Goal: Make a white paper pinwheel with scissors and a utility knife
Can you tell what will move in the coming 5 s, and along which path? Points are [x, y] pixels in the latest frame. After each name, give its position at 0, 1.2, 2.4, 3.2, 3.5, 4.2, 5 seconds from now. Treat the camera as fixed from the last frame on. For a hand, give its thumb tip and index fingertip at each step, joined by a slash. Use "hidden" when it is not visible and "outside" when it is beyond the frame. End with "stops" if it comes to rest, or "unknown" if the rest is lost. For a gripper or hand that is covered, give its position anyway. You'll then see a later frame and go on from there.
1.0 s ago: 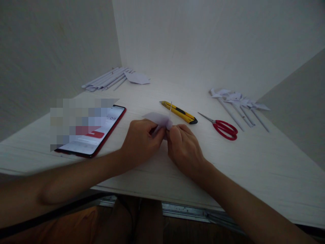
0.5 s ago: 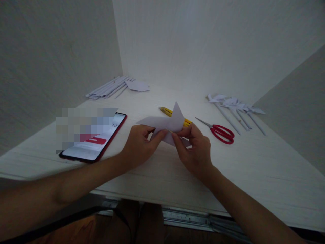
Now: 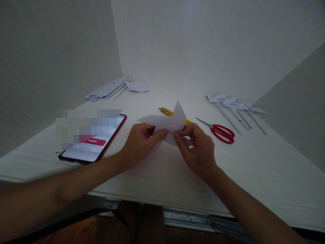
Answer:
white paper pinwheel: [170, 125] [167, 130] [171, 125] [172, 133] [176, 129] [173, 129] [174, 127]
left hand: [168, 132]/[169, 135] [164, 135]/[164, 135] [169, 129]/[168, 127] [166, 132]/[175, 132] [162, 123]/[173, 116] [176, 135]/[176, 139] [175, 131]/[176, 131]
right hand: [175, 135]/[181, 138] [171, 137]/[171, 144] [178, 134]/[181, 135] [187, 127]/[186, 126] [186, 129]/[190, 130] [178, 131]/[183, 132] [188, 124]/[188, 125]

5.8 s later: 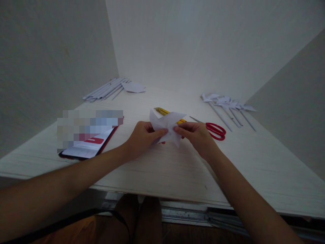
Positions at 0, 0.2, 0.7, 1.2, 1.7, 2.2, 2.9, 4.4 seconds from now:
white paper pinwheel: [169, 127] [169, 127] [167, 125] [164, 123] [163, 124] [167, 129] [164, 129] [170, 154]
left hand: [169, 131]/[169, 131] [169, 132]/[169, 132] [167, 129]/[167, 130] [168, 129]/[168, 132] [168, 129]/[169, 131] [169, 132]/[169, 135] [169, 132]/[171, 134] [155, 157]/[177, 153]
right hand: [173, 129]/[172, 129] [172, 130]/[170, 132] [174, 130]/[177, 123] [171, 136]/[165, 134] [171, 134]/[167, 135] [175, 125]/[169, 119] [174, 137]/[167, 135] [183, 142]/[172, 146]

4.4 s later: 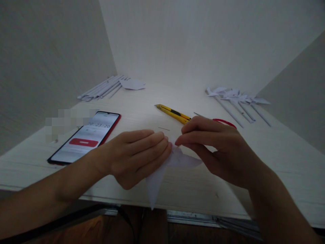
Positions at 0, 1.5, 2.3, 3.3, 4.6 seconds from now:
white paper pinwheel: [172, 159] [171, 154] [170, 137] [168, 136] [168, 135]
left hand: [153, 163]/[180, 157] [163, 152]/[174, 150] [168, 140]/[170, 141] [168, 138]/[169, 143] [168, 138]/[170, 139]
right hand: [187, 144]/[174, 149] [186, 141]/[176, 147] [169, 140]/[172, 144] [167, 138]/[166, 140] [169, 137]/[168, 138]

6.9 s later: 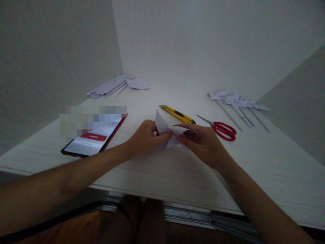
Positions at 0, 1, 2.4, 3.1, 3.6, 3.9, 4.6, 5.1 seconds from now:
white paper pinwheel: [171, 130] [181, 144] [169, 118] [156, 100] [171, 107] [173, 104] [174, 113] [176, 115]
left hand: [173, 134]/[173, 136] [168, 141]/[178, 139] [157, 115]/[162, 109] [147, 101]/[149, 100] [169, 97]/[173, 104] [178, 110]/[171, 99] [168, 115]/[169, 104] [173, 118]/[173, 112]
right hand: [177, 139]/[169, 127] [193, 127]/[186, 128] [171, 122]/[165, 116] [157, 104]/[158, 102] [176, 105]/[175, 110] [176, 109]/[176, 112] [185, 109]/[178, 114] [181, 119]/[180, 120]

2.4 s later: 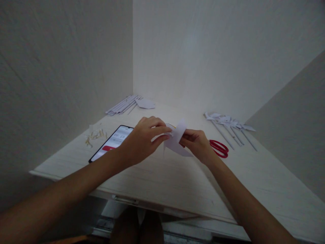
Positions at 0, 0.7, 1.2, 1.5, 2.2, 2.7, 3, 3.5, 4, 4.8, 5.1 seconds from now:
white paper pinwheel: [176, 138] [168, 125] [177, 130] [178, 127] [178, 133] [180, 135] [180, 136] [178, 134] [181, 138] [185, 143] [183, 140]
left hand: [169, 136]/[172, 132] [162, 126]/[163, 125] [177, 124]/[178, 127] [182, 132]/[176, 123] [174, 134]/[174, 126] [178, 138]/[178, 132] [179, 138]/[179, 132] [178, 135]/[179, 131] [181, 140]/[180, 133] [183, 144]/[184, 138] [180, 140]/[181, 137]
right hand: [177, 141]/[172, 136] [168, 128]/[169, 126] [181, 129]/[179, 132] [181, 131]/[180, 133] [187, 131]/[181, 134] [184, 139]/[183, 139] [182, 137]/[182, 140] [189, 142]/[184, 136] [195, 131]/[194, 127] [184, 143]/[182, 139] [193, 136]/[194, 137]

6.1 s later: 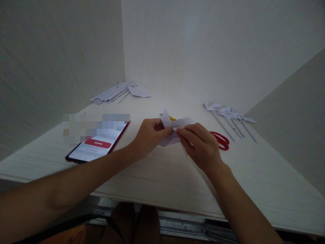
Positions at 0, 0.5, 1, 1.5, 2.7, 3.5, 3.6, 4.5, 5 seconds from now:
right hand: [182, 135]/[176, 134] [187, 135]/[181, 132] [185, 134]/[180, 136] [181, 137]/[178, 139] [185, 128]/[183, 129] [186, 128]/[185, 129] [187, 130]/[186, 132] [179, 132]/[183, 131] [190, 129]/[184, 126]

